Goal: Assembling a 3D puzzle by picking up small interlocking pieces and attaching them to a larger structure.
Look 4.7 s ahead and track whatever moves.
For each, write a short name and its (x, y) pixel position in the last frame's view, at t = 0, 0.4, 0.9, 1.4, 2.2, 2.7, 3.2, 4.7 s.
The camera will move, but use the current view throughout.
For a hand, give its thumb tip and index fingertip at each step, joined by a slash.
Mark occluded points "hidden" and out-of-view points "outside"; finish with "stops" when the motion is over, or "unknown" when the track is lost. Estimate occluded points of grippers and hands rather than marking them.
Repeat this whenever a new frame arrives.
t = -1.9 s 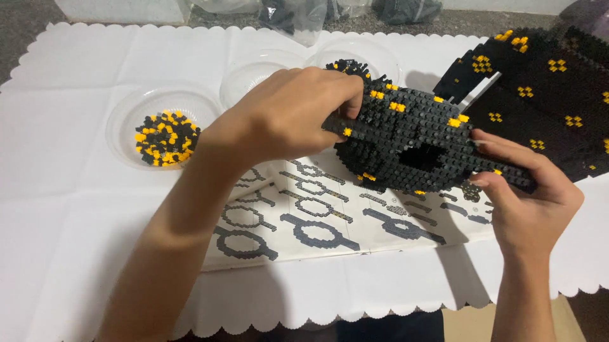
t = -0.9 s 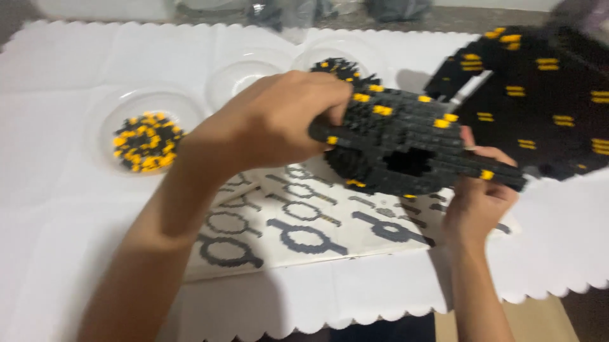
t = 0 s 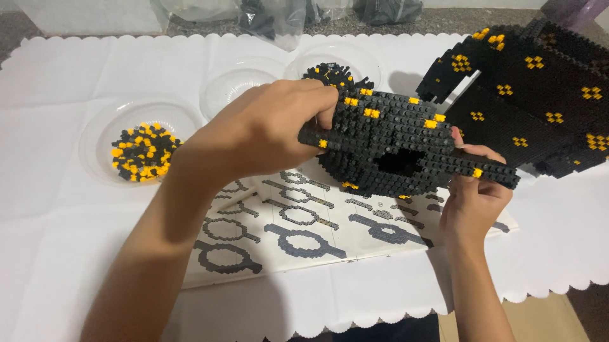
black and yellow brick head model with two flat ears: (390, 144) (390, 144) (394, 147) (403, 147) (395, 144) (394, 142) (393, 145) (389, 146)
left hand: (300, 144)/(309, 133) (309, 160)/(318, 128) (345, 130)/(341, 123) (376, 161)/(384, 138) (154, 128)/(169, 116) (154, 154)/(177, 151) (161, 134)/(170, 131) (142, 135)/(161, 131)

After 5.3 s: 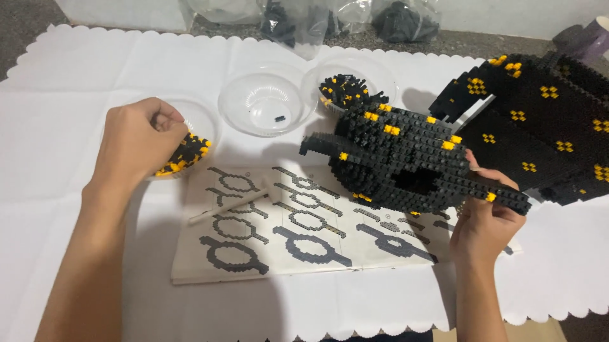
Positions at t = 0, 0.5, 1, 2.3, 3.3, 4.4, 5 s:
left hand: (169, 131)/(183, 134) (155, 129)/(181, 134) (180, 121)/(173, 131) (168, 124)/(173, 124) (178, 151)/(187, 140) (188, 129)/(177, 137) (175, 135)/(180, 130)

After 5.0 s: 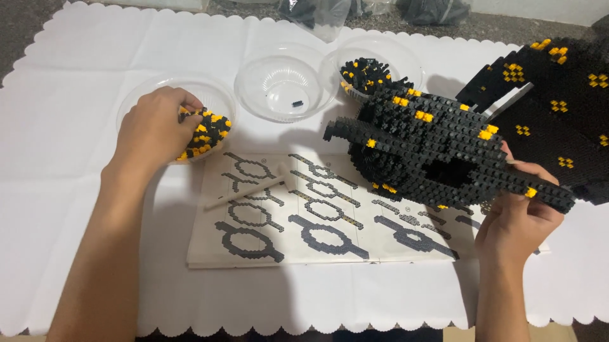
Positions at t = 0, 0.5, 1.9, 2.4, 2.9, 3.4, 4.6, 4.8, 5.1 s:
black and yellow brick head model with two flat ears: (430, 150) (430, 150) (453, 172) (447, 173) (450, 154) (454, 150) (458, 146) (451, 146) (450, 147)
left hand: (192, 118)/(197, 113) (200, 120)/(203, 119) (423, 195)/(449, 171) (405, 213)/(439, 189) (446, 147)/(455, 134) (443, 136)/(455, 123) (438, 140)/(452, 126) (438, 139)/(452, 127) (438, 134)/(448, 121)
right hand: (515, 180)/(519, 169) (514, 174)/(519, 170) (514, 216)/(496, 203) (509, 242)/(492, 212) (509, 184)/(517, 175) outside/(597, 184) (497, 149)/(512, 120) (494, 144)/(505, 112) (492, 150)/(498, 106)

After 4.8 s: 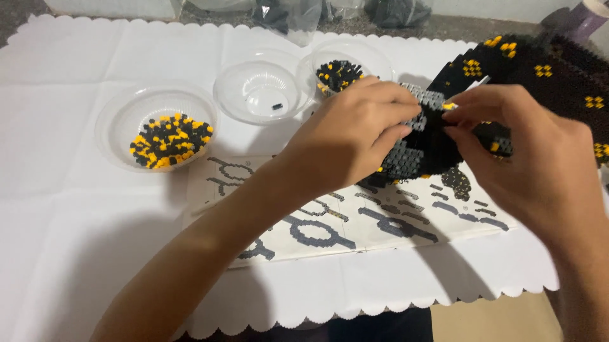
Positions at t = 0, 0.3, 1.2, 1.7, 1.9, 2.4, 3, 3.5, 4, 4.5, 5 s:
black and yellow brick head model with two flat ears: (419, 135) (418, 136) (421, 133) (422, 132) (425, 134) (422, 132) (418, 135) (425, 143) (411, 143) (386, 150) (399, 173)
left hand: (406, 129)/(418, 118) (406, 124)/(414, 112) (408, 121)/(416, 115) (410, 121)/(416, 112) (411, 121)/(418, 112) (405, 120)/(416, 113) (390, 112)/(409, 107) (399, 133)/(411, 124) (369, 138)/(387, 141) (345, 165)/(325, 154) (337, 195)/(335, 157)
right hand: (455, 131)/(461, 102) (455, 137)/(456, 97) (461, 132)/(470, 93) (457, 130)/(465, 91) (453, 132)/(461, 88) (471, 138)/(492, 81) (436, 204)/(441, 98) (415, 209)/(430, 110) (422, 196)/(432, 112) (436, 118)/(412, 126) (449, 189)/(449, 168)

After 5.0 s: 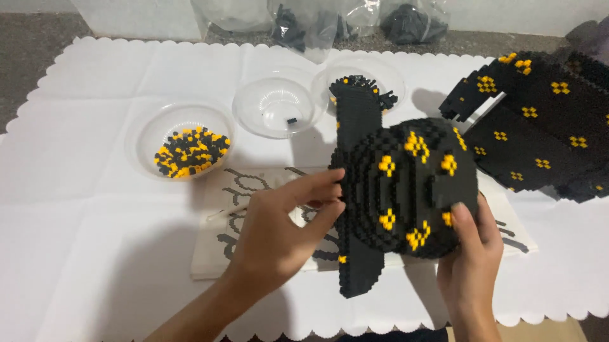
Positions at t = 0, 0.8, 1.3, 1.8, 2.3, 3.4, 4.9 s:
black and yellow brick head model with two flat ears: (404, 188) (398, 198) (388, 192) (391, 198) (388, 199) stops
left hand: (341, 209)/(339, 171) (323, 210)/(322, 169) (315, 198)/(314, 166) (314, 200)/(314, 168) (313, 201)/(312, 169) (312, 195)/(312, 171) (308, 204)/(312, 170)
right hand: (457, 206)/(459, 184) (439, 240)/(461, 208) (464, 190)/(438, 175) (459, 209)/(434, 185) (454, 215)/(432, 187) (455, 211)/(429, 180) (453, 207)/(424, 174)

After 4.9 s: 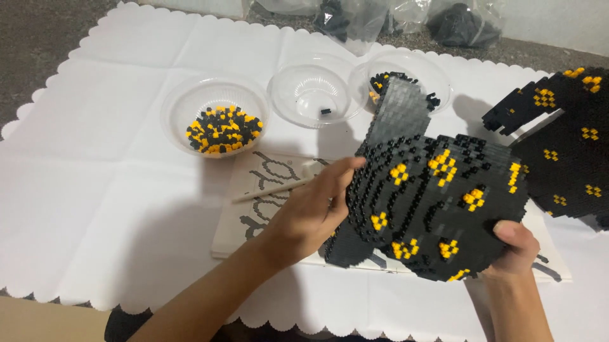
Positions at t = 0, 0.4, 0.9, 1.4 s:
left hand: (345, 200)/(359, 165) (351, 198)/(354, 156) (349, 196)/(353, 177) (350, 198)/(358, 157)

